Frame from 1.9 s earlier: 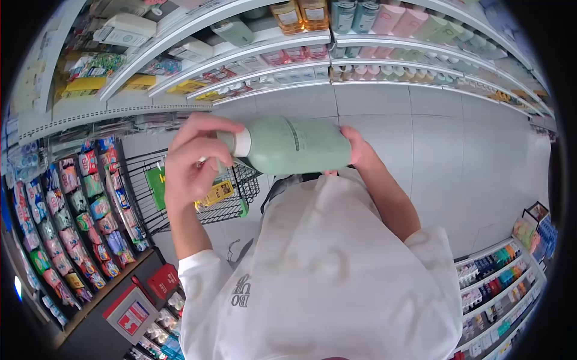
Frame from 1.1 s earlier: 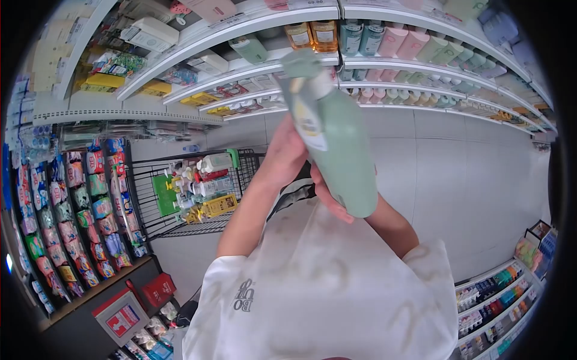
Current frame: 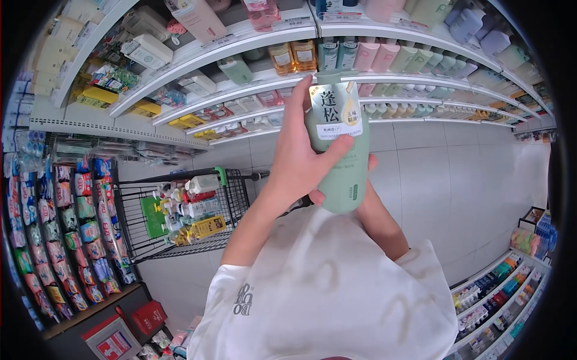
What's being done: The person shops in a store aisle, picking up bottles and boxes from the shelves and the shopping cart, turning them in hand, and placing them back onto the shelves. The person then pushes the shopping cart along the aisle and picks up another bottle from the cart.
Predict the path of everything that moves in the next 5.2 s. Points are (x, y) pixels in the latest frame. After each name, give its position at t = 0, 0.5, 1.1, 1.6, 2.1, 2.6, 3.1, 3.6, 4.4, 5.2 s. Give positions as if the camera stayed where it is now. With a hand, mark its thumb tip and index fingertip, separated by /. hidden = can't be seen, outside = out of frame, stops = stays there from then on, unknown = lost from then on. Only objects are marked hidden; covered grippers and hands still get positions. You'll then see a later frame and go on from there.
green pump shampoo bottle: (340, 144) (349, 158) (334, 151) (328, 148) (326, 150) (327, 152) (332, 149) (333, 143) (291, 129) (273, 122)
left hand: (346, 137)/(309, 84) (253, 65)/(247, 57) (316, 102)/(308, 100) (317, 103)/(301, 92) (317, 114)/(310, 91) (319, 118)/(304, 69) (327, 113)/(294, 52) (323, 115)/(278, 71) (237, 106)/(298, 86) (231, 110)/(257, 96)
right hand: (383, 142)/(310, 155) (394, 166)/(312, 177) (380, 153)/(300, 169) (370, 148)/(293, 165) (377, 157)/(296, 169) (371, 158)/(293, 168) (373, 160)/(300, 171) (376, 152)/(304, 159) (307, 192)/(325, 118) (291, 185)/(301, 138)

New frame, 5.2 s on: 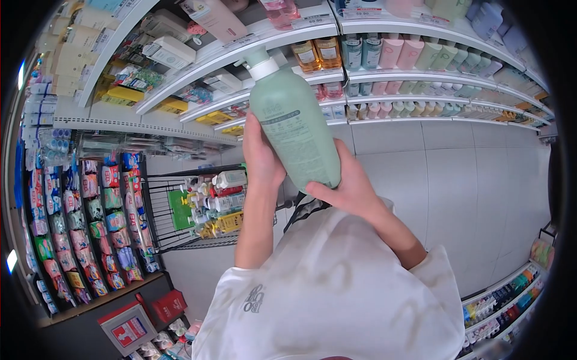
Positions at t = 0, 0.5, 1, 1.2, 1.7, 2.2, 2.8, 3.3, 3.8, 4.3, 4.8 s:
green pump shampoo bottle: (292, 124) (279, 130) (260, 117) (244, 106) (210, 99) (202, 103) (189, 116) (192, 123) (227, 88) (281, 76) (366, 74)
left hand: (250, 112)/(276, 97) (240, 127)/(259, 113) (242, 116)/(261, 109) (229, 105)/(247, 98) (192, 100)/(210, 87) (184, 109)/(191, 116) (172, 108)/(189, 88) (174, 117)/(189, 96) (220, 95)/(213, 79) (244, 68)/(253, 77) (302, 66)/(311, 84)
right hand: (309, 187)/(321, 140) (302, 179)/(304, 138) (275, 151)/(277, 126) (256, 135)/(261, 114) (211, 113)/(221, 101) (199, 116)/(214, 104) (195, 127)/(211, 115) (205, 142)/(214, 118) (237, 102)/(230, 112) (313, 96)/(262, 97) (407, 100)/(340, 93)

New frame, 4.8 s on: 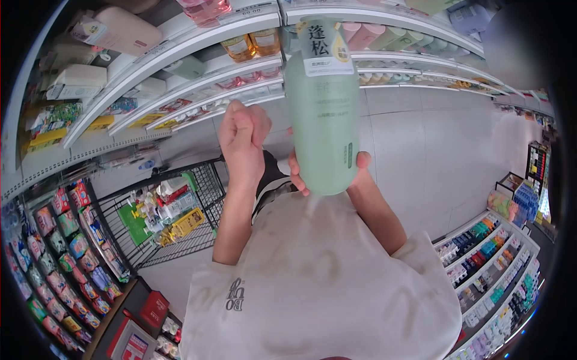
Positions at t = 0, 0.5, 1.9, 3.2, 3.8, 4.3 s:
green pump shampoo bottle: (324, 112) (393, 120) (390, 146) (318, 146) (329, 162) (314, 177)
left hand: (236, 109)/(250, 127) (259, 145)/(340, 83) (321, 158)/(325, 141) (339, 170)/(314, 136) (334, 174)/(318, 136) (319, 168)/(301, 139)
right hand: (375, 160)/(288, 132) (428, 174)/(357, 149) (421, 191)/(352, 165) (346, 170)/(329, 141) (401, 175)/(394, 142) (344, 223)/(341, 194)

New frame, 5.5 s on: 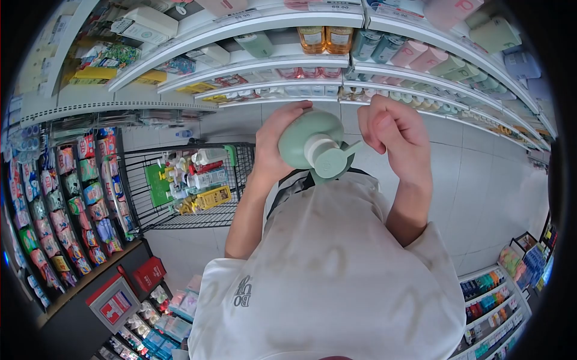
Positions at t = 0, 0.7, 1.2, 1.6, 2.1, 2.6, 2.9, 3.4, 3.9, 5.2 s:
green pump shampoo bottle: (314, 143) (361, 170) (356, 147) (318, 117) (284, 61) (284, 50) (282, 43) stops
left hand: (320, 145)/(302, 112) (374, 181)/(366, 143) (351, 165)/(344, 150) (292, 118)/(330, 105) (264, 55)/(289, 47) (268, 46)/(287, 37) (269, 40)/(284, 31) (269, 38)/(286, 33) (271, 43)/(289, 40) (219, 183)/(224, 183)
right hand: (379, 120)/(369, 136) (387, 189)/(402, 190) (366, 151)/(379, 151) (321, 138)/(331, 135) (292, 81)/(300, 81) (284, 54)/(292, 57) (280, 34)/(289, 39) (284, 31)/(293, 29) (293, 43)/(298, 35) (376, 154)/(376, 154)

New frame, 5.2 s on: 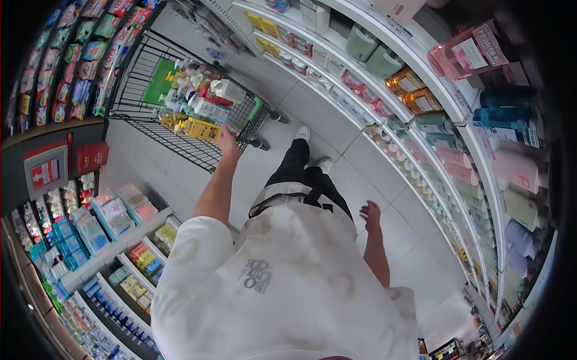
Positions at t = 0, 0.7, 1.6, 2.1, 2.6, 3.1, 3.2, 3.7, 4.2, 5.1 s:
black and green shopping cart: (188, 103) (186, 100) (176, 93) (174, 89) (174, 86) stops
white abos pump bottle: (229, 91) (229, 91) (229, 91) (229, 91) (229, 91) (229, 91) (229, 91) (229, 91) (209, 77) (161, 65)
left hand: (225, 125)/(229, 127) (246, 132)/(241, 134) (223, 115)/(219, 119) (215, 110)/(211, 115) (217, 110)/(213, 114) (213, 111)/(216, 115) (205, 107)/(209, 114) (194, 72)/(200, 71) (200, 76)/(205, 74) (148, 82)/(154, 74)
right hand: (369, 201)/(367, 200) (366, 203)/(366, 202) (322, 214)/(324, 213) (328, 207)/(329, 206) (362, 170)/(361, 170) (334, 150)/(334, 152) (323, 147)/(323, 150) (302, 155)/(305, 158) (298, 158)/(300, 160) (259, 82)/(260, 82)

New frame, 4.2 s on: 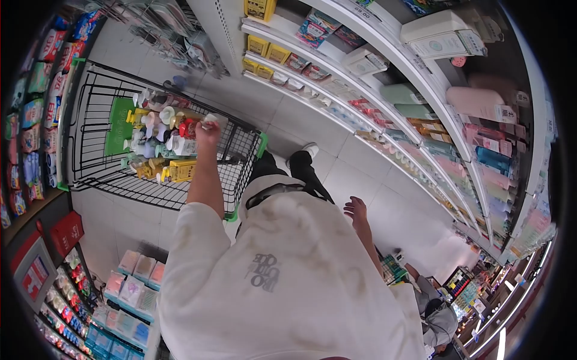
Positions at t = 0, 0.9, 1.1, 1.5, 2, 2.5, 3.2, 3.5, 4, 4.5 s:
white abos pump bottle: (215, 123) (247, 169) (307, 200) (334, 197) (377, 170) (412, 156) (428, 153) (427, 151) (405, 145) (387, 129)
left hand: (199, 122)/(205, 119) (238, 203)/(247, 189) (289, 238)/(302, 227) (361, 220)/(347, 196) (372, 92)/(363, 88) (393, 150)/(376, 167) (423, 147)/(415, 140) (442, 172)/(435, 119) (429, 139)/(401, 85) (374, 126)/(366, 99)
right hand: (353, 198)/(350, 197) (327, 146)/(322, 142) (314, 145)/(299, 143) (356, 195)/(321, 175) (399, 204)/(384, 166) (422, 188)/(417, 161) (437, 187)/(434, 157) (429, 187)/(430, 154) (409, 185)/(407, 147) (405, 181)/(389, 133)

